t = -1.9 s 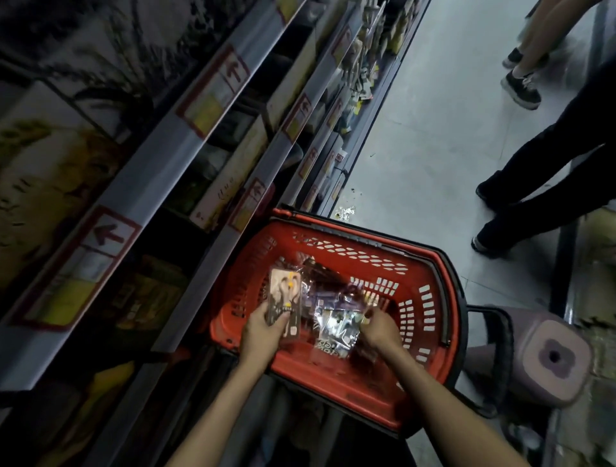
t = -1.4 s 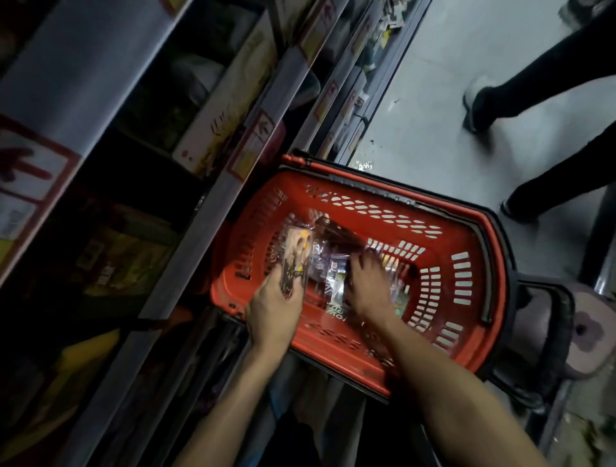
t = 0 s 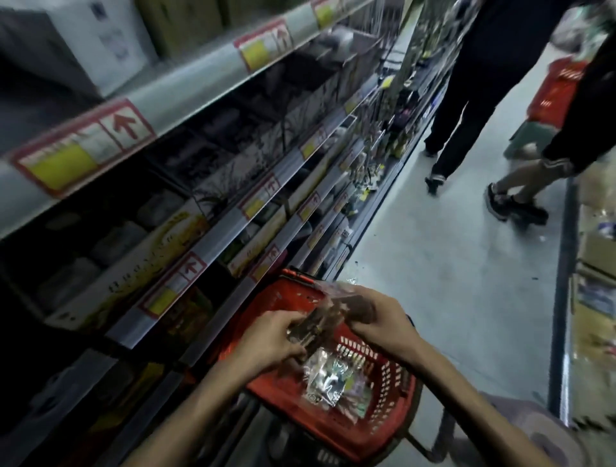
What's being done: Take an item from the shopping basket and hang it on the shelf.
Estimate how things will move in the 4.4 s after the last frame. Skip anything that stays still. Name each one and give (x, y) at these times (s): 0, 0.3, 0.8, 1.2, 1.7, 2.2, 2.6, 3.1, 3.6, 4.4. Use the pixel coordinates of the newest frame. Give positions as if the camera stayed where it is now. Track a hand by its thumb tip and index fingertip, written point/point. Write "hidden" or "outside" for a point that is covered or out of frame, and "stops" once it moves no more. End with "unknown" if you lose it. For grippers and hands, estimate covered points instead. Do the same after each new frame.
pink scissors pack: (308, 329) (320, 300) (343, 281) (375, 261) (389, 283) (511, 333) outside outside hidden hidden
purple scissors pack: (350, 306) (360, 293) (410, 305) (441, 303) (484, 297) (572, 369) outside hidden hidden hidden
left hand: (304, 352)/(308, 326) (320, 304)/(317, 284) (348, 260)/(345, 242) (351, 198)/(355, 212) (391, 273)/(364, 240) (525, 355)/(520, 363) (601, 433)/outside outside unknown
right hand: (349, 323)/(335, 291) (360, 306)/(351, 290) (385, 301)/(382, 292) (412, 297)/(405, 286) (457, 280)/(466, 268) (501, 366)/(542, 346) outside outside unknown

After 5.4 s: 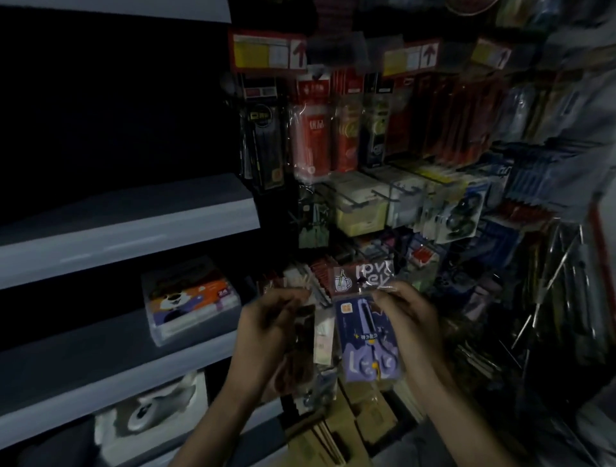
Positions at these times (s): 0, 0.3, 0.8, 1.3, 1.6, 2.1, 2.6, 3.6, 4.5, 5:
pink scissors pack: (295, 345) (318, 300) (343, 291) (348, 268) (349, 262) (356, 259) (354, 269) (366, 300) (398, 281) (377, 288)
purple scissors pack: (367, 329) (377, 298) (390, 281) (392, 265) (382, 254) (373, 248) (366, 247) (357, 234) (351, 233) (339, 234)
left hand: (288, 306)/(307, 299) (312, 283)/(329, 273) (323, 259)/(335, 236) (346, 226)/(350, 223) (347, 220)/(351, 206) (360, 223)/(355, 202) (352, 240)/(344, 225) (354, 273)/(326, 247) (336, 257)/(325, 246) (328, 262)/(327, 268)
right hand: (375, 292)/(372, 299) (383, 272)/(382, 276) (389, 260)/(387, 262) (383, 243)/(383, 250) (371, 227)/(371, 235) (361, 218)/(360, 222) (354, 218)/(354, 222) (380, 257)/(379, 245) (399, 240)/(392, 260) (348, 256)/(354, 268)

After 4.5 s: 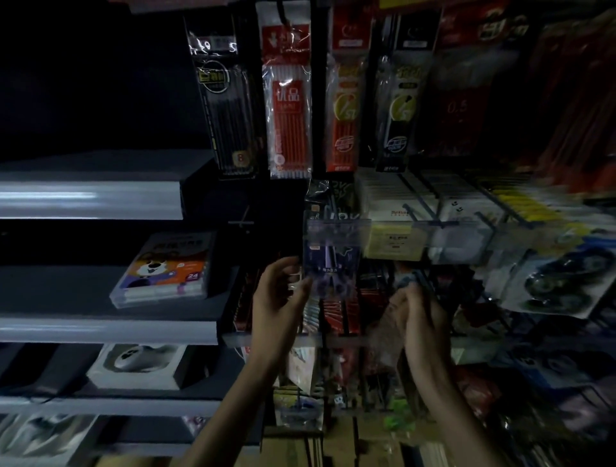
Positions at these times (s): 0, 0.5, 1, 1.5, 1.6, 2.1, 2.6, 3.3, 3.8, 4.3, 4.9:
pink scissors pack: (390, 342) (365, 336) (357, 316) (357, 318) (357, 318) (358, 315) (364, 329) (351, 333) (367, 328) (350, 310) (335, 283)
purple scissors pack: (332, 255) (329, 250) (330, 235) (329, 230) (328, 230) (328, 226) (326, 214) stops
left hand: (307, 279)/(299, 261) (311, 281)/(310, 287) (311, 270)/(311, 275) (309, 282)/(306, 267) (309, 284)/(306, 268) (312, 279)/(300, 262) (316, 288)/(319, 279) (317, 313)/(325, 311) (322, 261)/(317, 244) (307, 232)/(315, 217) (306, 240)/(312, 217)
right hand: (412, 285)/(395, 308) (340, 282)/(347, 299) (343, 264)/(351, 281) (336, 273)/(339, 267) (334, 271)/(340, 268) (336, 267)/(338, 263) (361, 266)/(366, 292) (384, 277)/(373, 266) (373, 301)/(374, 301) (364, 266)/(356, 268) (350, 236)/(343, 245)

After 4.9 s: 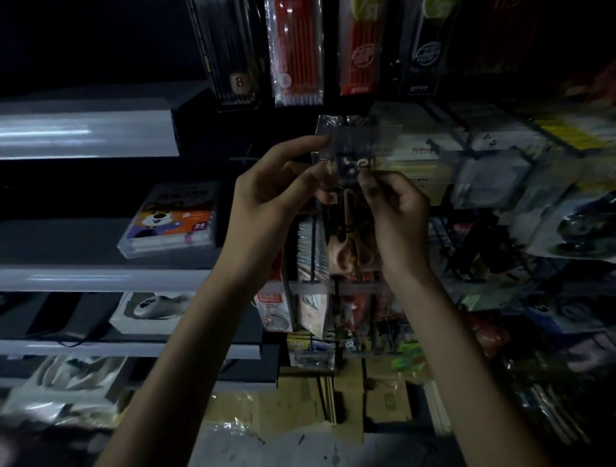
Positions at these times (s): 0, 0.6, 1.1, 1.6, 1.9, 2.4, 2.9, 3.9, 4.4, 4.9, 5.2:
pink scissors pack: (350, 223) (349, 220) (346, 213) (346, 209) (346, 207) (345, 185) (344, 177) (343, 170) (342, 160) hidden hidden
left hand: (318, 172)/(324, 146) (311, 199)/(318, 183) (325, 236)/(324, 226) (320, 242)/(320, 235) (319, 258)/(321, 248) (323, 237)/(320, 219) (319, 227)/(321, 209) (323, 227)/(322, 203) (323, 237)/(319, 215) (232, 325)/(232, 308) (99, 466)/(86, 436)
right hand: (367, 173)/(359, 184) (364, 172)/(360, 176) (363, 193)/(367, 186) (366, 246)/(378, 220) (364, 251)/(370, 241) (361, 227)/(367, 222) (359, 212)/(364, 209) (346, 224)/(363, 198) (352, 235)/(369, 210) (267, 307)/(266, 290) (141, 400)/(137, 383)

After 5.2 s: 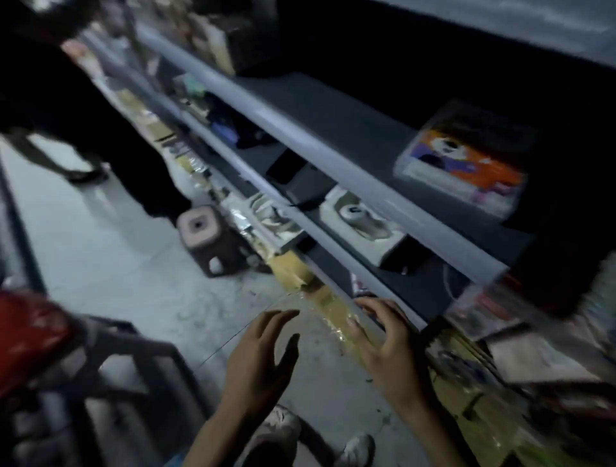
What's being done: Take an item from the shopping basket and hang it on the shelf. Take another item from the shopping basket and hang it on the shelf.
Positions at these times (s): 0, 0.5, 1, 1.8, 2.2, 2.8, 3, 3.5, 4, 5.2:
green scissors pack: hidden hidden hidden hidden hidden outside (6, 347) (7, 335) outside outside
left hand: (299, 339)/(301, 311) (133, 337)/(130, 319) (48, 334)/(44, 328) outside outside outside outside outside outside outside
right hand: (350, 321)/(352, 303) (169, 312)/(181, 286) (82, 298)/(90, 284) outside outside (1, 333)/outside (14, 332)/outside (10, 333)/outside outside outside

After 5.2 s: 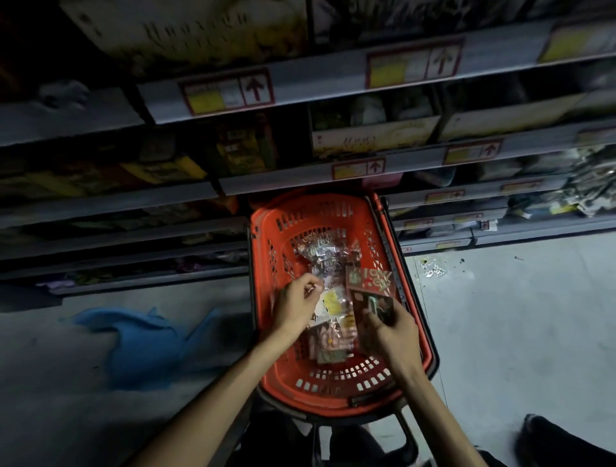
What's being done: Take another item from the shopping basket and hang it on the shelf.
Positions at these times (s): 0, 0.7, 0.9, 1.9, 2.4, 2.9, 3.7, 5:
green scissors pack: (372, 308) (304, 293) (284, 285) (303, 405) outside outside outside hidden
purple scissors pack: (329, 303) (255, 259) (240, 249) (282, 306) (300, 451) outside outside hidden
left hand: (319, 288)/(323, 288) (241, 212)/(246, 212) (233, 189)/(239, 185) (272, 319)/(290, 313) unknown
right hand: (365, 310)/(367, 302) (314, 259)/(313, 271) (289, 237)/(296, 260) (350, 368)/(340, 369) outside outside unknown

